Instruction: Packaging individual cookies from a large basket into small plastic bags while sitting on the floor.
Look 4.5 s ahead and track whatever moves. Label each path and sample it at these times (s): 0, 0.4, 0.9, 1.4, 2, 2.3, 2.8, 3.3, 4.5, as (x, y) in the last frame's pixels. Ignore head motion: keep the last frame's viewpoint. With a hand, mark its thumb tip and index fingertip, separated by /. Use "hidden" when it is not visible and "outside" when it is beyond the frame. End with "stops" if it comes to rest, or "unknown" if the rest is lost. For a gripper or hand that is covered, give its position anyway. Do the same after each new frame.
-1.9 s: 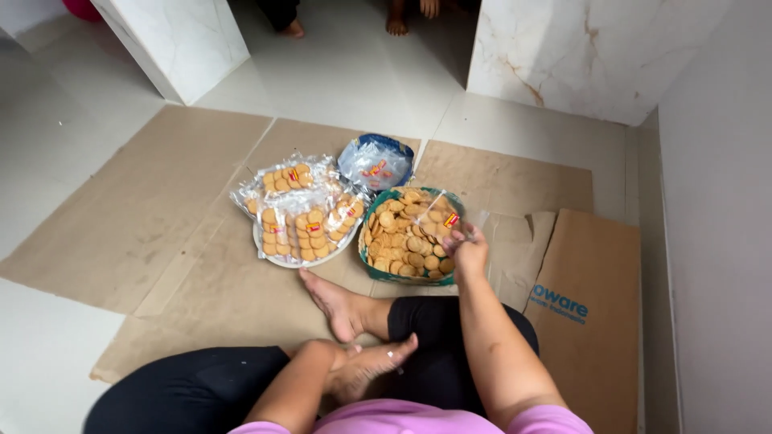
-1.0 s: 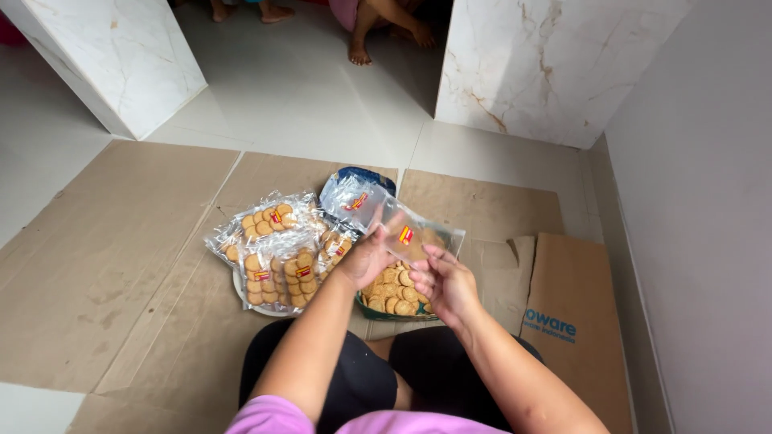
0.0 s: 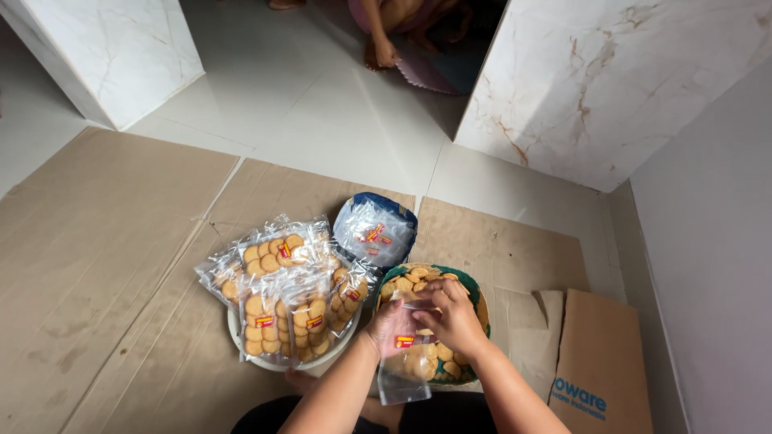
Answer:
clear plastic bag with red label: (404, 352) (400, 358) (395, 353) (409, 336) (372, 307) (375, 306) (384, 315) (385, 318) (395, 338)
left hand: (402, 303)/(432, 303) (414, 317)/(441, 317) (423, 322)/(427, 321) (416, 301)/(439, 309) (349, 280)/(379, 275) (350, 278)/(380, 274) (368, 278)/(399, 283) (369, 278)/(402, 285) (397, 306)/(416, 312)
right hand: (419, 315)/(418, 296) (422, 330)/(425, 307) (422, 343)/(427, 335) (435, 323)/(441, 319) (446, 303)/(449, 287) (424, 305)/(422, 285) (417, 331)/(406, 305) (437, 284)/(433, 274) (426, 290)/(425, 276)

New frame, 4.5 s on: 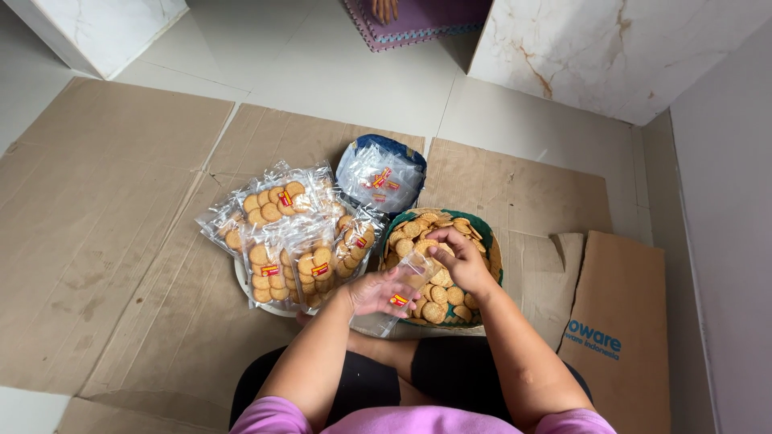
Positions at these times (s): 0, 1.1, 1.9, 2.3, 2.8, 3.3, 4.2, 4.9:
clear plastic bag with red label: (396, 297) (397, 298) (408, 243) (398, 231) stops
round golden cookie: (426, 247) (397, 298) (383, 252) (372, 244) stops
left hand: (397, 265)/(417, 271) (397, 258)/(423, 274) (395, 265)/(396, 253) (385, 256)/(386, 244) stops
right hand: (428, 249)/(427, 234) (419, 289)/(421, 282) (456, 232)/(454, 229) (453, 259)/(467, 244) (444, 281)/(451, 252) (444, 279)/(454, 253) (446, 270)/(456, 254) (476, 235)/(473, 227)

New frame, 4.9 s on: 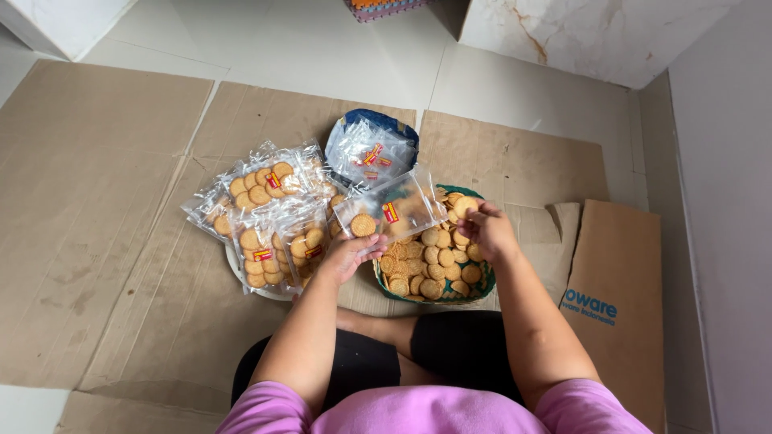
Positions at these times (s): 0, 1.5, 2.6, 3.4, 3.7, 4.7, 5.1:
clear plastic bag with red label: (391, 211) (394, 215) (402, 221) (397, 222) (400, 220) (398, 234) (396, 234)
round golden cookie: (466, 207) (437, 208) (411, 228) (395, 227) (399, 228) (386, 243) (380, 244)
left hand: (377, 236)/(377, 223) (377, 239)/(377, 233) (377, 226)/(384, 236) (373, 225)/(379, 228) (375, 225)/(383, 227) (367, 227)/(371, 231) (362, 222)/(367, 223)
right hand: (468, 211)/(465, 203) (440, 218)/(444, 197) (425, 235)/(421, 217) (410, 239)/(408, 222) (406, 225)/(408, 220) (404, 252)/(399, 236) (404, 256)/(398, 236)

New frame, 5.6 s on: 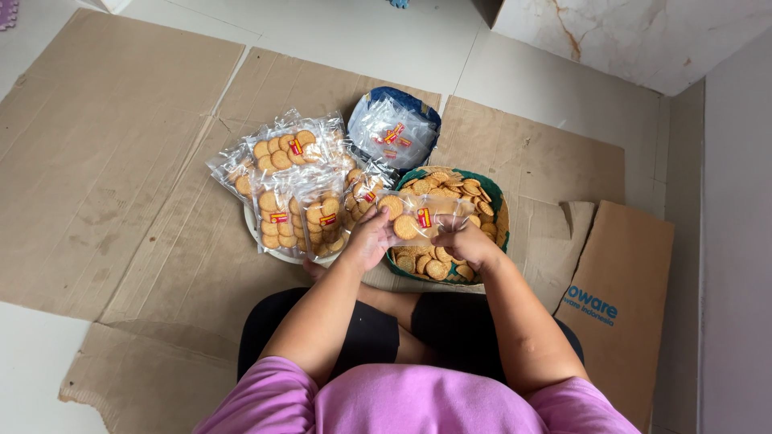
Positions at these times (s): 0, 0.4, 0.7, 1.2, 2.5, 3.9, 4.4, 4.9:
clear plastic bag with red label: (423, 217) (419, 225) (413, 229) (416, 219) (415, 220) (415, 232) (415, 237) (425, 221)
round golden cookie: (391, 206) (391, 211) (389, 213) (381, 211) (382, 213) (389, 221) (389, 224) (389, 213)
round golden cookie: (405, 227) (397, 232) (391, 234) (387, 232) (387, 231) (393, 242) (391, 246) (393, 235)
left hand: (387, 207)/(390, 203) (393, 205)/(396, 200) (400, 216)/(399, 203) (394, 217)/(391, 208) (393, 214)/(393, 203) (405, 224)/(408, 216) (396, 214)/(410, 210) (403, 227)/(408, 202)
right hand: (434, 246)/(427, 228) (430, 250)/(419, 232) (420, 259)/(410, 240) (435, 224)/(431, 215) (435, 241)/(429, 215) (419, 252)/(433, 242) (424, 255)/(435, 245) (458, 211)/(449, 215)

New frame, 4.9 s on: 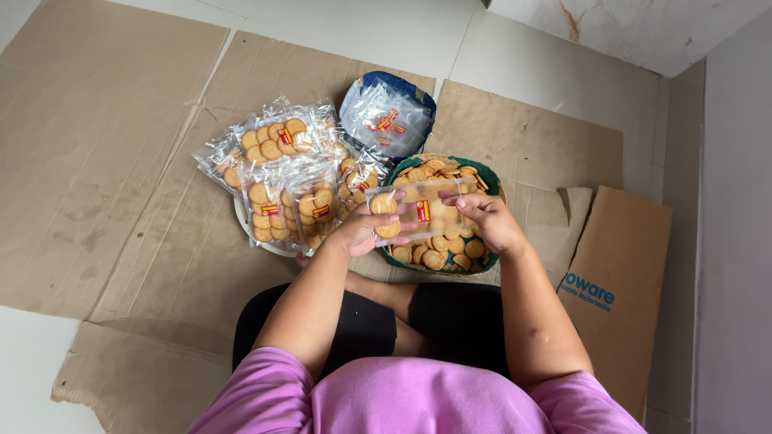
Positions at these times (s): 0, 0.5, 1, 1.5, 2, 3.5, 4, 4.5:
clear plastic bag with red label: (420, 211) (396, 176) (399, 184) (395, 189) (400, 203) (415, 215) (420, 214) (425, 211)
round golden cookie: (382, 204) (357, 183) (360, 188) (357, 190) (362, 197) (383, 206) (387, 206) (391, 207)
round golden cookie: (387, 225) (367, 202) (369, 209) (363, 209) (366, 218) (386, 229) (392, 228) (401, 229)
round golden cookie: hidden hidden hidden (469, 185) (459, 195) (410, 218) (411, 212) (412, 204)
left hand: (397, 218)/(402, 191) (371, 189)/(372, 168) (373, 191)/(372, 173) (368, 193)/(372, 177) (373, 206)/(379, 186) (397, 223)/(397, 207) (408, 220)/(404, 203) (418, 220)/(412, 203)
right hand: (453, 201)/(444, 205) (492, 194)/(487, 193) (429, 237)/(435, 221) (467, 196)/(481, 182) (460, 190)/(474, 188) (418, 238)/(418, 216) (429, 226)/(429, 213) (433, 216)/(429, 199)

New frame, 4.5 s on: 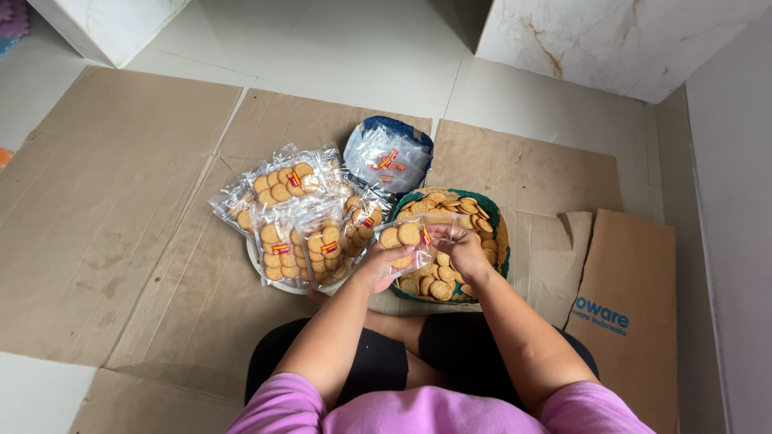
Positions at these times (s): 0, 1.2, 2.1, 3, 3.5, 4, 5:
clear plastic bag with red label: (422, 240) (378, 205) (392, 220) (405, 234) (413, 239) (414, 240) (411, 246)
round golden cookie: (390, 237) (342, 216) (355, 223) (368, 226) (375, 228) stops
round golden cookie: (401, 258) (356, 233) (365, 243) (375, 248) (382, 252) (385, 255) (379, 256)
round golden cookie: (409, 234) (358, 209) (371, 220) (386, 228) (394, 231) stops
round golden cookie: hidden hidden (467, 203) (431, 236) (415, 248) (408, 250) (399, 254)
left hand: (416, 248)/(410, 233) (350, 208)/(356, 213) (364, 218)/(369, 221) (380, 226)/(382, 224) (390, 234)/(390, 226) (394, 238)/(395, 233) (398, 246)/(395, 231)
right hand: (429, 244)/(425, 228) (413, 260)/(408, 250) (468, 210)/(476, 205) (434, 231)/(429, 214) (430, 250)/(426, 234) (431, 252)/(425, 240) (439, 272)/(421, 248)

